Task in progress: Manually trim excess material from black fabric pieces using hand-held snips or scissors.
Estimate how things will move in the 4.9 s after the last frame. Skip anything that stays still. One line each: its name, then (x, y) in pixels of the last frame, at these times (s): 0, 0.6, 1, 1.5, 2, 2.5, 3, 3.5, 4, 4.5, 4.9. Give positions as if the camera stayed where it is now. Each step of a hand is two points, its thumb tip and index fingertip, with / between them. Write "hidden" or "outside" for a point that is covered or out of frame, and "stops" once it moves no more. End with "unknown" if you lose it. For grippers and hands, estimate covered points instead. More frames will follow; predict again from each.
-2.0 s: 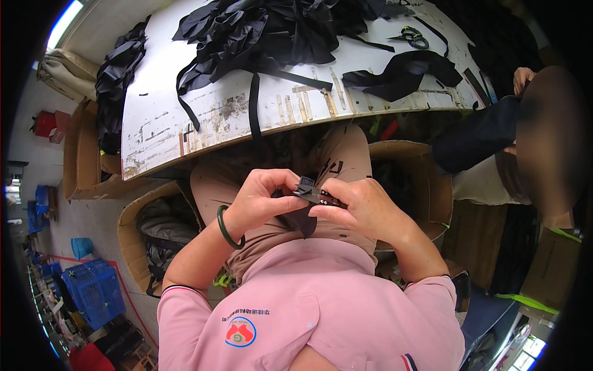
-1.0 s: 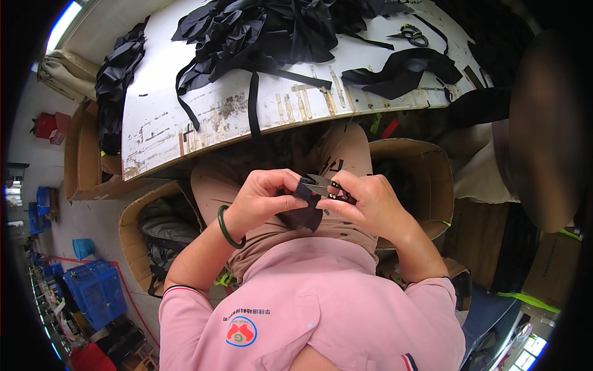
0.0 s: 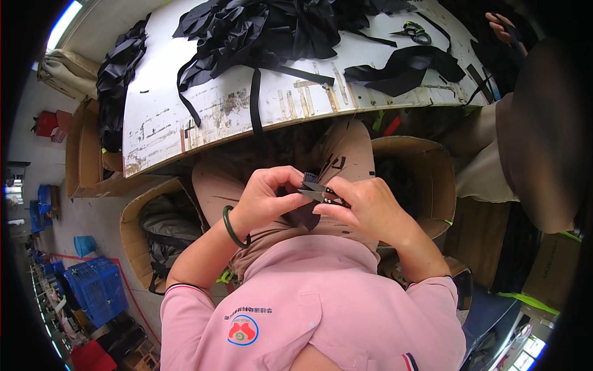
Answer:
small black thread snips: (323, 194) (338, 175) (411, 168) (445, 223) (388, 191) (380, 196) (354, 199) (352, 146) (391, 79) (283, 244) (278, 133)
black fabric piece with stitched tab: (304, 209) (308, 205) (340, 182) (399, 188) hidden hidden hidden hidden hidden hidden hidden
black fabric piece with stitched tab: hidden hidden hidden hidden (221, 48) (212, 55) (119, 14) (212, 120) (313, 121) (184, 181) (221, 175)
left hand: (307, 198)/(310, 190) (309, 198)/(312, 190) (313, 180)/(315, 156) (278, 81)/(276, 62) (220, 74)/(214, 70) (185, 58)/(183, 55) (69, 48)/(70, 44) (165, 86)/(197, 57) (222, 136)/(229, 152) (152, 109)/(149, 100) (190, 95)/(193, 94)
right hand: (321, 213)/(337, 197) (326, 196)/(337, 183) (395, 169)/(402, 168) (439, 222)/(446, 223) (386, 192)/(390, 190) (382, 199)/(378, 191) (357, 203)/(351, 195) (312, 149)/(323, 101) (351, 76)/(352, 81) (273, 247)/(243, 223) (245, 158)/(258, 133)

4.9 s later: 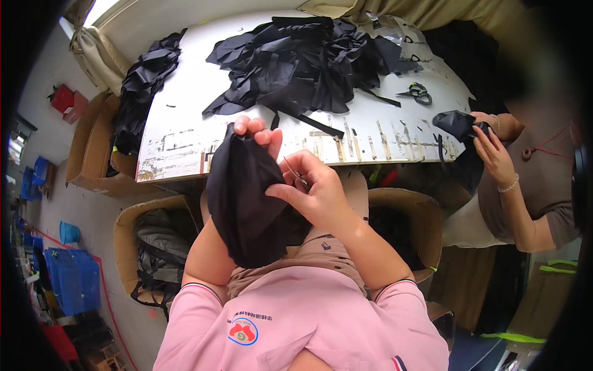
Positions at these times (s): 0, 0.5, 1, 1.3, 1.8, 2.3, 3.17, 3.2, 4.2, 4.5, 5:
small black thread snips: (297, 176) (317, 181) (310, 188) (331, 187) (337, 190) (349, 202) (325, 178) (323, 178) (350, 169) (365, 209) (342, 172)
black fabric piece with stitched tab: (248, 202) (296, 169) (275, 176) (275, 194) (280, 221) (282, 214) (297, 210) (298, 211) (307, 193) (336, 154) (317, 148)
left hand: (235, 131)/(239, 131) (254, 224)/(273, 177) (228, 176)/(242, 165) (203, 165)/(209, 157) (292, 211)/(288, 195) (266, 205)/(270, 197) (297, 208)/(298, 194) (296, 208)/(298, 194) (291, 160)/(290, 153) (308, 139)/(308, 129) (289, 144)/(288, 137)
right hand: (268, 192)/(281, 173) (298, 186)/(305, 183) (292, 203)/(291, 197) (305, 200)/(322, 203) (308, 204)/(320, 200) (326, 216)/(326, 209) (306, 193)/(306, 185) (305, 193)/(305, 186) (327, 166)/(337, 141) (344, 189)/(365, 142) (321, 176)/(330, 154)

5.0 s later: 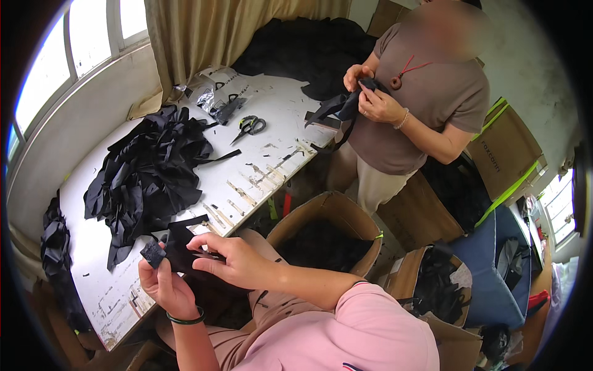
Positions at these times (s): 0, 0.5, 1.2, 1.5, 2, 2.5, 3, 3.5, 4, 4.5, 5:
small black thread snips: (209, 255) (200, 273) (204, 280) (207, 279) (212, 278) (223, 284) (230, 288) (236, 295) (238, 299) (238, 300) (235, 303)
black fabric piece with stitched tab: (183, 250) (185, 265) (190, 274) (192, 276) (200, 285) (205, 292) (214, 301) (219, 318) (221, 322) (221, 324) (225, 326)
left hand: (163, 262)/(158, 259) (184, 269)/(177, 272) (198, 284)/(190, 282) (199, 284)/(190, 283) (202, 289)/(196, 288) (208, 299)/(204, 297) (217, 307)/(215, 303) (211, 319)/(213, 313) (210, 319)/(213, 313) (210, 321)/(216, 316) (217, 324)/(223, 317)
right hand: (197, 271)/(193, 248) (205, 284)/(209, 291) (199, 295)/(214, 284) (203, 294)/(217, 285) (210, 292)/(224, 287) (224, 300)/(235, 288) (232, 302)/(241, 289) (241, 309)/(250, 296) (245, 313)/(249, 298) stops

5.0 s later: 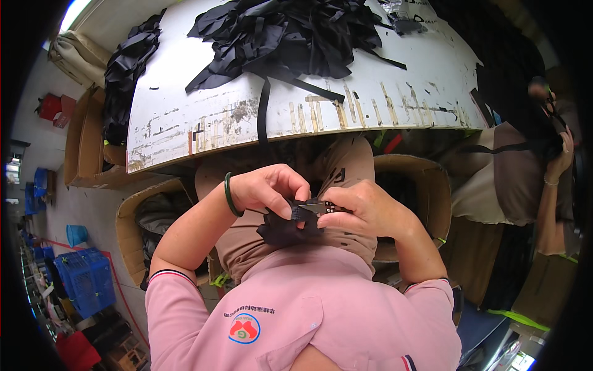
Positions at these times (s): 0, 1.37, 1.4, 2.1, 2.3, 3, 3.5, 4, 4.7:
small black thread snips: (322, 208) (337, 185) (337, 185) (347, 171) (356, 177) (443, 238) (409, 162) (360, 161) (372, 124)
black fabric piece with stitched tab: (293, 225) (312, 183) (312, 183) (311, 181) (322, 188) (402, 226) hidden hidden hidden
black fabric piece: hidden hidden hidden hidden hidden (315, 53) (320, 54) (126, 241) (292, 146)
left hand: (286, 219)/(298, 214) (310, 184)/(314, 178) (310, 184)/(313, 178) (312, 185)/(315, 178) (328, 194)/(328, 185) (303, 47)/(305, 36) (288, 32)/(305, 20) (160, 149)/(197, 146) (260, 141)/(263, 117)
right hand: (322, 226)/(337, 211) (327, 205)/(346, 192) (328, 205)/(347, 192) (335, 192)/(351, 180) (335, 191)/(345, 173) (437, 237)/(444, 238) (402, 159)/(403, 151) (309, 206)/(311, 155) (336, 132)/(352, 139)

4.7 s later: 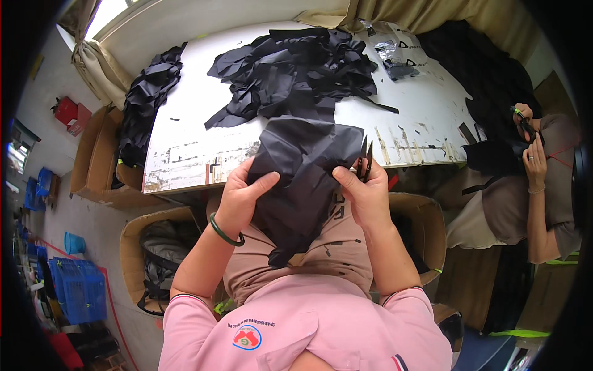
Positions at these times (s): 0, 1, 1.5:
small black thread snips: (363, 163) (341, 168) (322, 189)
black fabric piece: (300, 181) (300, 202) (294, 214)
left hand: (274, 176)/(277, 157) (306, 199)/(303, 182) (297, 203)/(294, 192)
right hand: (335, 170)/(347, 175) (313, 184)/(325, 180) (312, 201)/(316, 184)

